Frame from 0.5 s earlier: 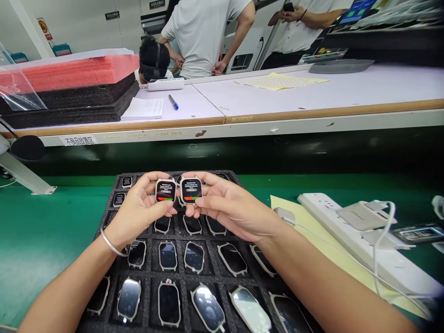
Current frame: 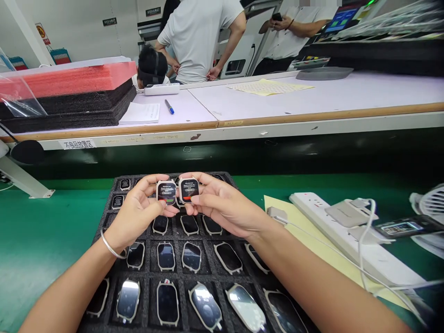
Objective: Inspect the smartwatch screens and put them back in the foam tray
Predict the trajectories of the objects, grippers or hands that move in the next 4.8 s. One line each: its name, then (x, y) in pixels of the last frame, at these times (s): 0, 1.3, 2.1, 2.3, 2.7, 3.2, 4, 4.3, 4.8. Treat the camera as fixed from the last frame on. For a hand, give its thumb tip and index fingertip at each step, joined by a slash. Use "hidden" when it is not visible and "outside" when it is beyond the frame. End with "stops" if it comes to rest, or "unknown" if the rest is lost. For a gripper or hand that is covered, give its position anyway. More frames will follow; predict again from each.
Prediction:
silver square smartwatch: (166, 192) (168, 196) hidden hidden hidden (162, 200) (164, 209) stops
silver square smartwatch: (189, 190) (190, 192) hidden hidden hidden (185, 200) (184, 207) stops

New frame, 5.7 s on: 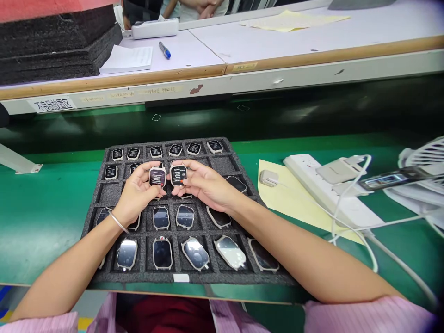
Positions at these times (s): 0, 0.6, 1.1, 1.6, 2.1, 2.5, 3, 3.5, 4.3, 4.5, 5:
left hand: (165, 189)/(159, 165) (163, 188)/(160, 166) (163, 184)/(161, 168) (161, 177)/(161, 173) (165, 188)/(162, 172) (165, 185)/(161, 172) (167, 180)/(161, 175) (166, 187)/(161, 172) (166, 182)/(159, 175) (167, 188)/(159, 173) (164, 191)/(161, 168)
right hand: (180, 184)/(174, 165) (179, 182)/(173, 165) (178, 183)/(174, 167) (178, 174)/(173, 169) (176, 182)/(173, 169) (179, 186)/(173, 170) (176, 177)/(172, 171) (178, 184)/(172, 169) stops

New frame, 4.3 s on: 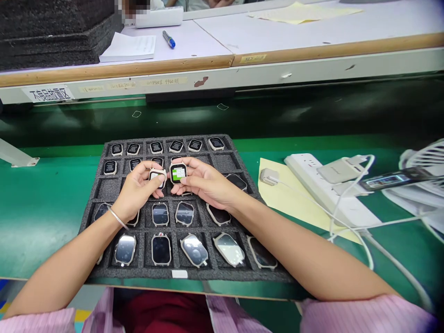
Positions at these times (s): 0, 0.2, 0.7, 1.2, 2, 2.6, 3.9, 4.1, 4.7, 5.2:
left hand: (166, 178)/(159, 170) (168, 183)/(160, 169) (164, 187)/(161, 164) (164, 183)/(161, 165) (167, 178)/(159, 169) (166, 182)/(161, 166) (159, 176)/(157, 161) (162, 179)/(157, 159) (160, 178)/(158, 161) (159, 174)/(156, 164)
right hand: (178, 182)/(173, 164) (178, 182)/(173, 164) (177, 182)/(174, 164) (180, 181)/(174, 165) (178, 172)/(174, 164) (177, 177)/(175, 165) (176, 179)/(177, 165) (178, 183)/(177, 163) (178, 175)/(176, 163) (177, 175)/(176, 163)

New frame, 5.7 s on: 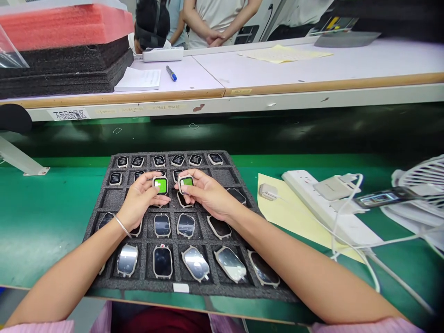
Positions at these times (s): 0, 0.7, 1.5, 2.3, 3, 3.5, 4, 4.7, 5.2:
silver square smartwatch: (160, 186) (161, 186) (161, 184) (158, 187) (153, 177) (205, 175) stops
silver square smartwatch: (186, 184) (185, 184) (186, 184) (187, 186) (220, 158) (226, 175) stops
silver square smartwatch: hidden hidden hidden hidden hidden (135, 197) (135, 197) (153, 169) (151, 183)
silver square smartwatch: hidden hidden hidden hidden (158, 198) (158, 198) (158, 198) (159, 196) (168, 186)
left hand: (161, 187)/(160, 175) (164, 189)/(161, 175) (161, 192)/(160, 173) (158, 181)/(159, 176) (164, 188)/(155, 171) (210, 184)/(205, 167) (141, 194)/(127, 193) (167, 176)/(156, 169) (163, 187)/(157, 177)
right hand: (178, 187)/(180, 177) (180, 189)/(179, 177) (183, 196)/(180, 176) (181, 182)/(180, 177) (213, 173)/(211, 154) (228, 180)/(217, 160) (182, 198)/(186, 191) (157, 201)/(158, 194) (168, 185)/(165, 180)

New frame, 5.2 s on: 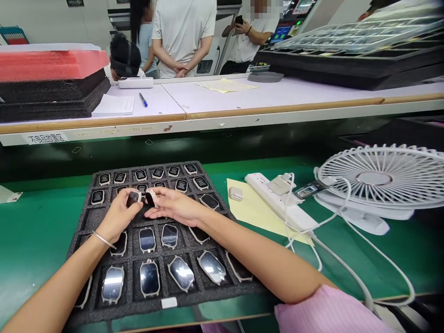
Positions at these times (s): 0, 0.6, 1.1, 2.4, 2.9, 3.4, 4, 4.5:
right hand: (150, 199)/(147, 195) (153, 200)/(145, 195) (154, 199)/(144, 188) (152, 203)/(143, 190) (153, 199)/(145, 186) (155, 199)/(145, 188) (155, 200)/(144, 188) (154, 194)/(147, 185)

